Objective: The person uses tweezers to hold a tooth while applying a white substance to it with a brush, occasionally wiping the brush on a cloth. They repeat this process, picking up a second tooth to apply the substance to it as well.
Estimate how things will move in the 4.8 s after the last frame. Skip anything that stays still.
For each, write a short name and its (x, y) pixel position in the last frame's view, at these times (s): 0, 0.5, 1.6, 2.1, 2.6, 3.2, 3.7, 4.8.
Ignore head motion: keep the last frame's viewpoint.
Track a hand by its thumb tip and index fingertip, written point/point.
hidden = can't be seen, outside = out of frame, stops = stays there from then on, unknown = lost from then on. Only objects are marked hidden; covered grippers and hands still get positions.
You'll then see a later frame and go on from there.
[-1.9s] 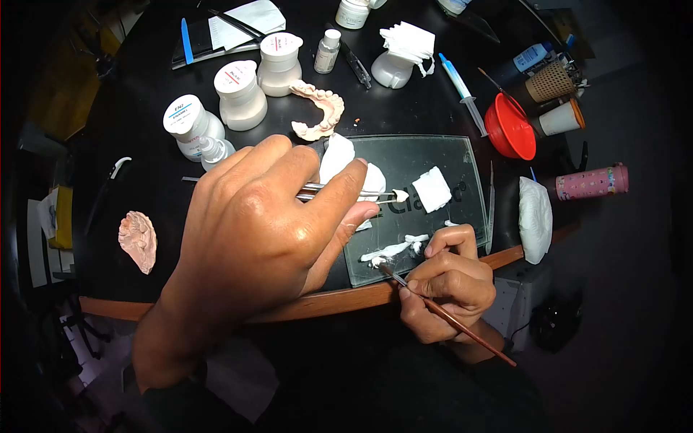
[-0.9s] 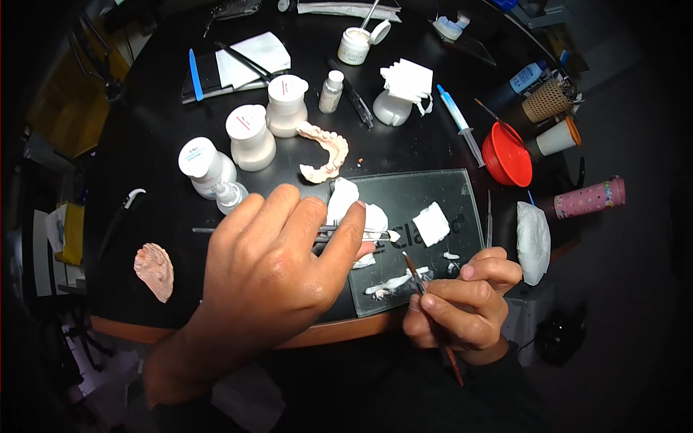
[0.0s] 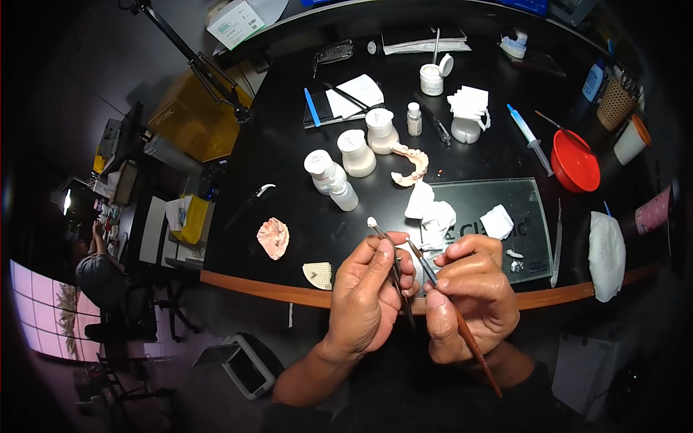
wooden-handled brush: (455, 314) (436, 327) (416, 320) stops
small white tooth crown: (371, 222) (364, 240) (363, 255) stops
left hand: (381, 244)/(401, 236) (370, 260)/(403, 228) (372, 272)/(392, 267) stops
right hand: (431, 292)/(443, 283) (421, 311)/(432, 302) (398, 297)/(407, 302) (397, 297)/(403, 302) stops

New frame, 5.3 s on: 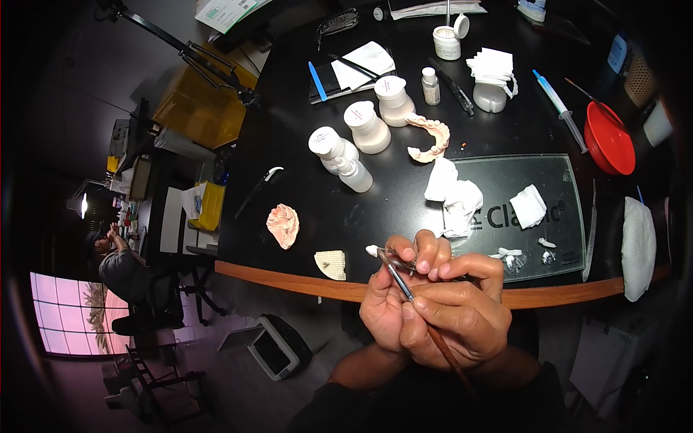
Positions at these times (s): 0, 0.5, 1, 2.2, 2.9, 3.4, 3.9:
wooden-handled brush: (429, 326) (483, 321) (520, 322) (516, 323) (429, 330) (420, 329) (419, 328)
left hand: (381, 267)/(406, 263) (379, 266)/(400, 260) (378, 262)/(388, 260) (384, 262)/(390, 260) (371, 269)/(395, 268) stops
right hand: (410, 304)/(419, 306) (469, 321)/(489, 319) (506, 304)/(516, 307) (502, 302)/(510, 308) (407, 307)/(420, 309) (398, 302)/(405, 306) (396, 303)/(404, 306)

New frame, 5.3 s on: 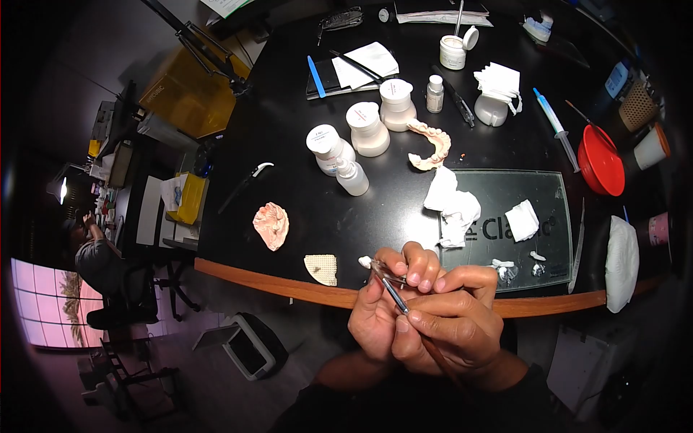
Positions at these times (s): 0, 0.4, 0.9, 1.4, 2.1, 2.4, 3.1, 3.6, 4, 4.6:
wooden-handled brush: (423, 339) (423, 338) (514, 325) (496, 336) (604, 265) (636, 191) (621, 306) (441, 355) (520, 328) (513, 334)
metal tweezers: (407, 283) (407, 283) (408, 286) (410, 292) (420, 294) (420, 295) (415, 294) (400, 295) (408, 298) (408, 297)
small white tooth crown: (365, 261) (364, 261) (357, 265) (355, 271) (360, 270) (360, 270) (364, 268) (356, 280) (348, 284) (351, 283)
left hand: (368, 285)/(396, 276) (367, 284)/(395, 277) (365, 282)/(386, 277) (367, 283)/(383, 285) (369, 286)/(389, 283) (377, 285)/(389, 280) (373, 284)/(392, 285) (362, 295)/(405, 257) (357, 292)/(398, 249) (359, 289)/(400, 252)
right hand: (399, 314)/(408, 318) (397, 312)/(406, 315) (499, 300)/(515, 301) (491, 322)/(494, 324) (594, 235)/(604, 229) (623, 181)/(625, 178) (618, 294)/(620, 275) (415, 340)/(426, 334) (510, 324)/(521, 320) (500, 316)/(503, 311)

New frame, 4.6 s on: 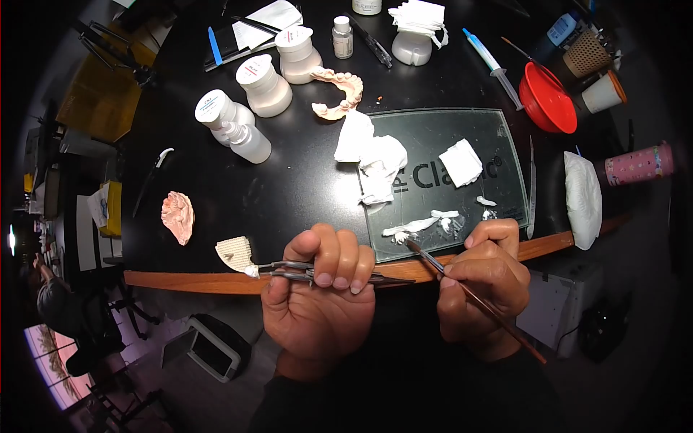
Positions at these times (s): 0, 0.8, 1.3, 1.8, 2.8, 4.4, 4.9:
wooden-handled brush: (474, 297) (612, 255) (478, 293) (477, 295) (375, 347) (354, 345) (353, 344)
metal tweezers: (327, 275) (349, 272) (334, 273) (326, 270) (320, 276) (309, 273) (309, 273)
left hand: (266, 275)/(303, 220) (291, 275)/(308, 224) (268, 271)/(309, 226) (281, 269)/(312, 230) (268, 287)/(313, 233) (263, 287)/(304, 242) unknown
right hand: (453, 277)/(456, 272) (603, 230)/(601, 229) (449, 274)/(456, 267) (442, 272)/(448, 267) (339, 328)/(342, 324) (316, 315)/(314, 324) (317, 317)/(314, 324)

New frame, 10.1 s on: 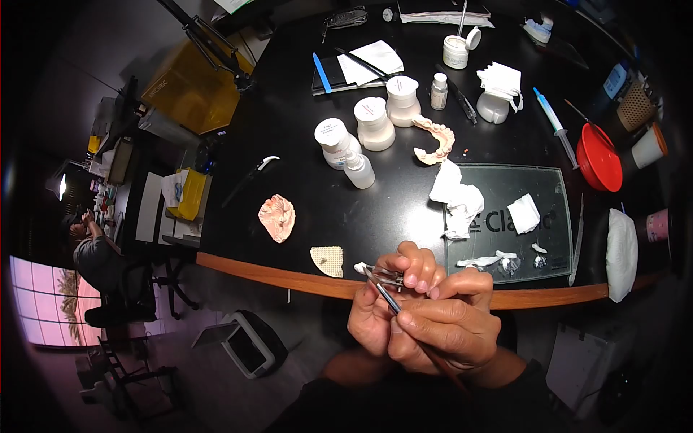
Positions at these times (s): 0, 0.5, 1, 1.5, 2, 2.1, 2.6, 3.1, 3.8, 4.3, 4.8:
wooden-handled brush: (421, 343) (422, 343) (420, 344) (423, 344) (422, 344) (422, 344) (423, 343) (425, 341) (435, 325) (447, 314) (443, 315)
small white tooth crown: (360, 267) (359, 268) (358, 271) (360, 271) (358, 273) (359, 273) (359, 272) (359, 271) (365, 255) (370, 251) (371, 249)
left hand: (360, 287)/(403, 264) (359, 286)/(404, 264) (361, 285)/(404, 256) (361, 287)/(404, 256) (357, 289)/(407, 242) (356, 289)/(408, 242) unknown
right hand: (394, 318)/(396, 318) (393, 316)/(397, 316) (396, 318)/(397, 319) (398, 317)/(398, 318) (397, 320)/(399, 320) (397, 320)/(398, 320) (398, 317)/(397, 318) (403, 315)/(403, 320) (404, 305)/(410, 295) (412, 296)/(421, 287) (409, 296)/(415, 288)

